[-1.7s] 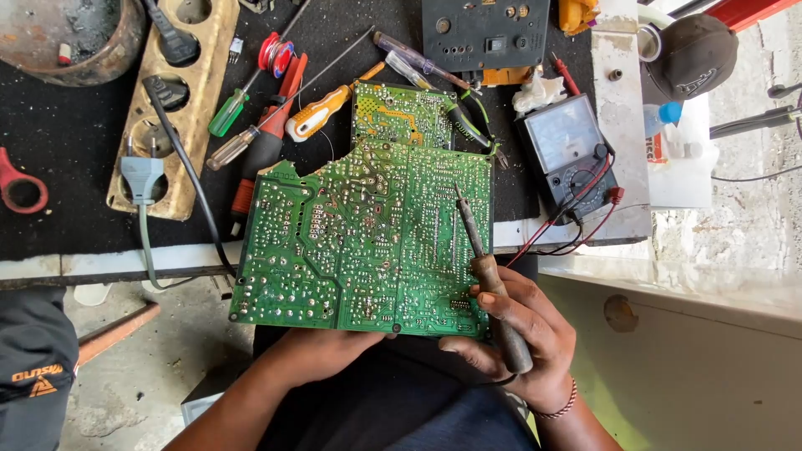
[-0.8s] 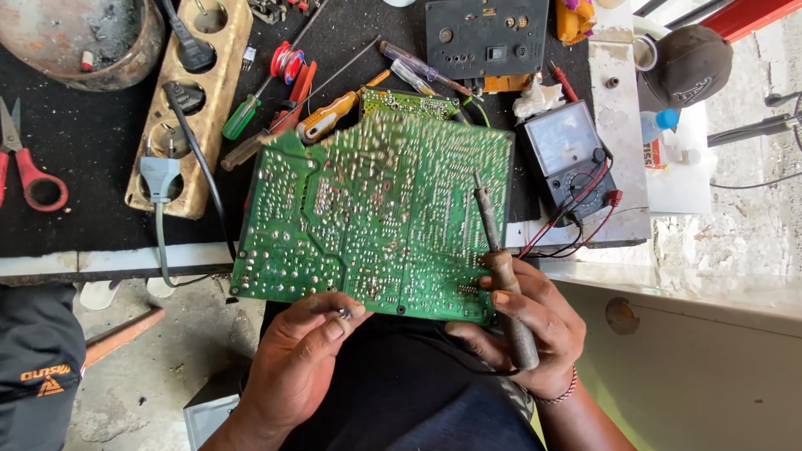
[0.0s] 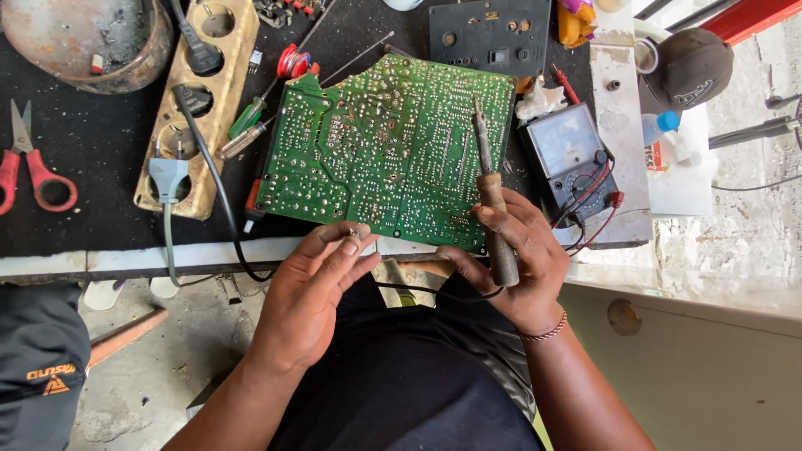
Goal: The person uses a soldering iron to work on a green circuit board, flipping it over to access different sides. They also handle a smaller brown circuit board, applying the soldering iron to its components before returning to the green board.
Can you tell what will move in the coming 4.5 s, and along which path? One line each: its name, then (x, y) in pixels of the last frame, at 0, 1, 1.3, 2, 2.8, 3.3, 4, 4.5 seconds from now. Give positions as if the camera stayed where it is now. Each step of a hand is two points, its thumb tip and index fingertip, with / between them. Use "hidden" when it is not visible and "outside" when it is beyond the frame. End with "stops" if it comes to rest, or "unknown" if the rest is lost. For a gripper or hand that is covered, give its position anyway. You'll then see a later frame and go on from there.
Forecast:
wooden-handled soldering iron: (491, 195) (474, 253) (461, 259) (477, 262) (493, 263) (498, 261) (483, 254) (480, 248)
small dark capacitor: (353, 234) (404, 292) (419, 298) (435, 301) (437, 305) (441, 302) (429, 297) (422, 292)
left hand: (353, 245)/(363, 233) (404, 305)/(405, 279) (412, 306)/(418, 286) (425, 316)/(432, 301) (430, 311)/(442, 293) (429, 315)/(436, 291) (419, 307)/(428, 287) (414, 304)/(419, 284)
right hand: (441, 247)/(481, 213) (441, 316)/(469, 304) (432, 323)/(464, 310) (450, 321)/(479, 316) (449, 326)/(486, 319) (446, 322)/(487, 316) (441, 316)/(474, 306) (434, 311)/(466, 302)

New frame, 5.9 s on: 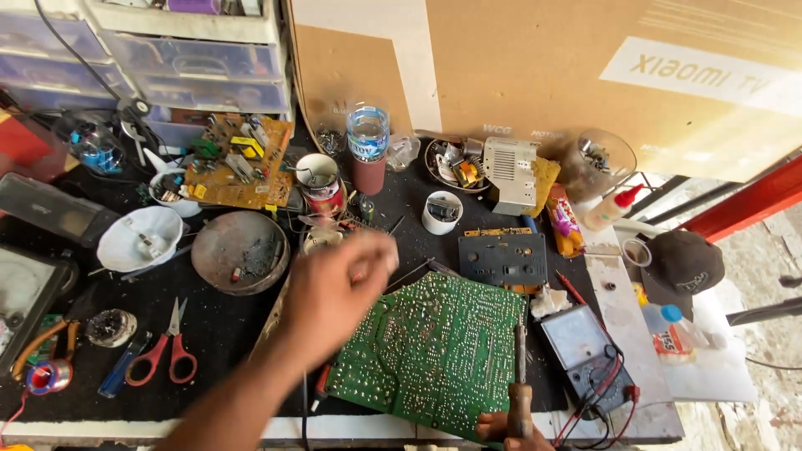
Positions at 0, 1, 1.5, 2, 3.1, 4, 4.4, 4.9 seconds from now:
wooden-handled soldering iron: (520, 403) (577, 403) (585, 413) (579, 380) (565, 381) (568, 384) (568, 376) (573, 376)
left hand: (391, 260)/(393, 246) outside unknown
right hand: (508, 438)/(491, 411) outside/(564, 439) outside/(572, 450) (550, 406)/(557, 399) (532, 407)/(548, 404) (534, 402)/(552, 402) (527, 392)/(549, 397) (536, 400)/(553, 399)

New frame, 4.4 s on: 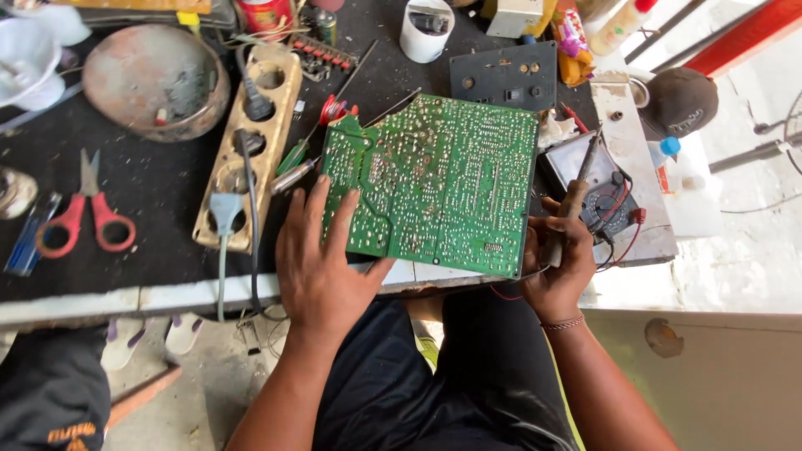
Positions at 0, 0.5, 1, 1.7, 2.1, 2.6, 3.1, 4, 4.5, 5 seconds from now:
wooden-handled soldering iron: (574, 198) (578, 198) (584, 194) (586, 201) (576, 200) (566, 200) (573, 185) (565, 188) stops
left hand: (395, 245)/(356, 194) (370, 241)/(355, 201) (378, 242)/(346, 193) (377, 239)/(340, 188) (389, 239)/(346, 196) (382, 233)/(350, 196) (391, 249)/(354, 206) (402, 256)/(361, 209) (402, 259)/(364, 214) (405, 258)/(365, 219)
right hand: (526, 225)/(552, 223) (536, 231)/(556, 225) (550, 224)/(556, 216) (526, 269)/(563, 227) (524, 253)/(555, 230) (517, 252)/(552, 224) (531, 227)/(557, 213) (527, 221)/(554, 211) (527, 222)/(550, 211) (529, 227)/(545, 219)

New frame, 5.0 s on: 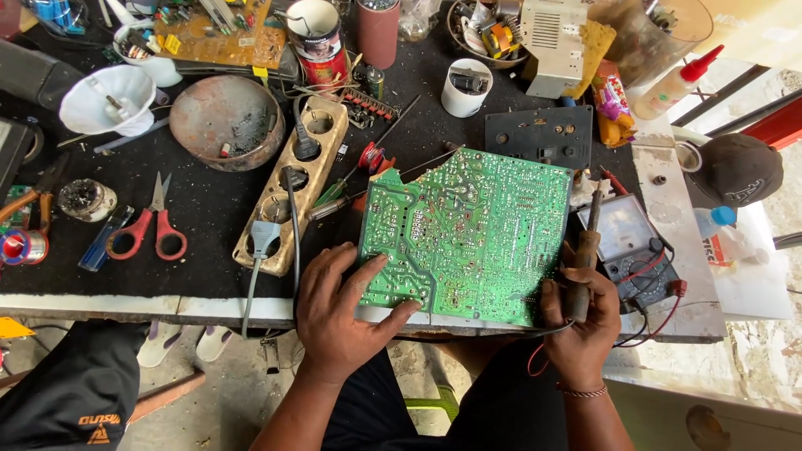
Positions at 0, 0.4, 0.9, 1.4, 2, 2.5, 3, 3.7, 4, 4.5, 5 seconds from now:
left hand: (418, 302)/(384, 260) (417, 300)/(385, 262) (417, 301)/(388, 261) (419, 304)/(380, 257) (403, 286)/(368, 241) (420, 234)/(421, 191) (419, 235)/(427, 200) (420, 237)/(430, 215) (408, 231)/(376, 174) (393, 239)/(360, 190) (407, 247)/(358, 197)

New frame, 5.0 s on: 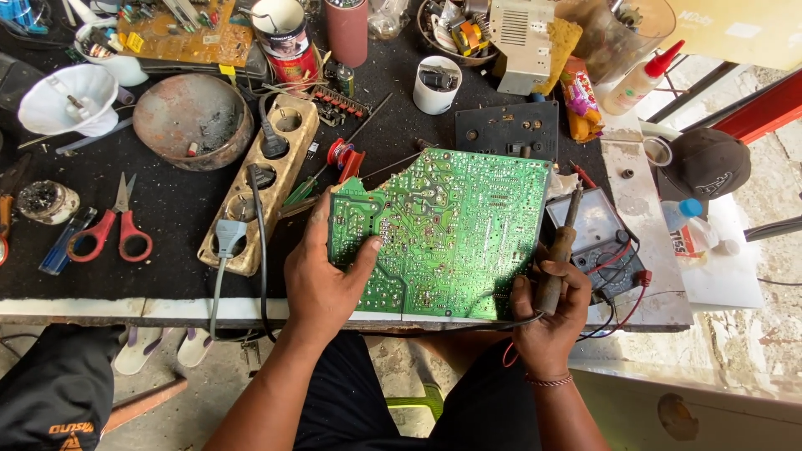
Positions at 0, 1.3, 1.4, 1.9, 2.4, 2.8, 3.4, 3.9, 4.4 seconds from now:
large green and brown circuit board: (435, 236) (438, 234) (439, 234) (440, 235) (439, 235) (441, 235) (450, 238) (469, 268) (478, 284)
wooden-handled soldering iron: (563, 242) (563, 244) (565, 245) (565, 245) (564, 245) (564, 245) (582, 247) (608, 278) (622, 294)
left hand: (375, 242)/(324, 194) (379, 249)/(326, 197) (380, 249)/(327, 198) (379, 247)/(328, 195) (379, 248)/(328, 196) (377, 246)/(329, 195) (352, 257)/(322, 211) (353, 273)/(335, 232) (354, 286)/(330, 232)
right hand: (523, 281)/(549, 273) (526, 283)/(549, 278) (528, 283)/(550, 278) (531, 281)/(555, 275) (529, 279)/(553, 273) (531, 280)/(556, 273) (537, 282)/(572, 277) (555, 297)/(609, 287) (567, 320)/(626, 306)

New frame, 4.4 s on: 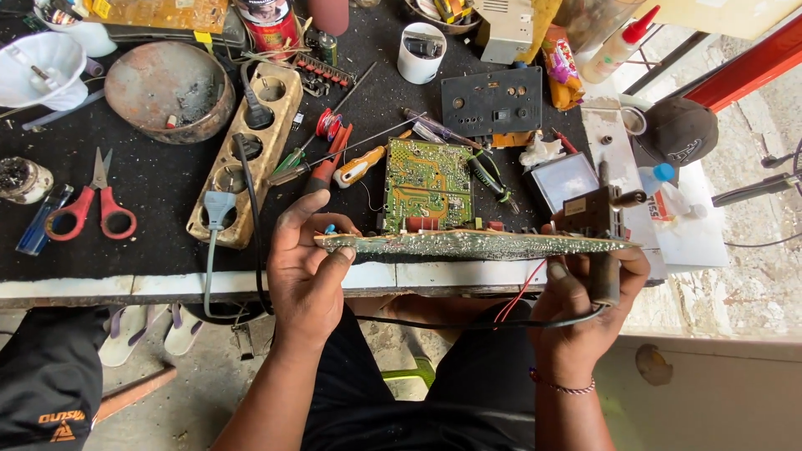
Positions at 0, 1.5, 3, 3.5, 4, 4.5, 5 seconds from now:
large green and brown circuit board: (470, 242) (429, 341) (436, 329) stops
wooden-handled soldering iron: (604, 244) (602, 332) (627, 287) (635, 278) stops
left hand: (349, 251)/(323, 198) (348, 339)/(356, 320) (390, 361)/(395, 335) (390, 349)/(399, 330) (390, 349)/(398, 332) (387, 349)/(399, 338) (386, 346)/(401, 340)
right hand: (554, 272)/(608, 255) (582, 409)/(613, 382) (604, 354)/(652, 325) (613, 340)/(657, 319) (612, 336)/(658, 320) (613, 339)/(656, 326) (612, 339)/(660, 329)

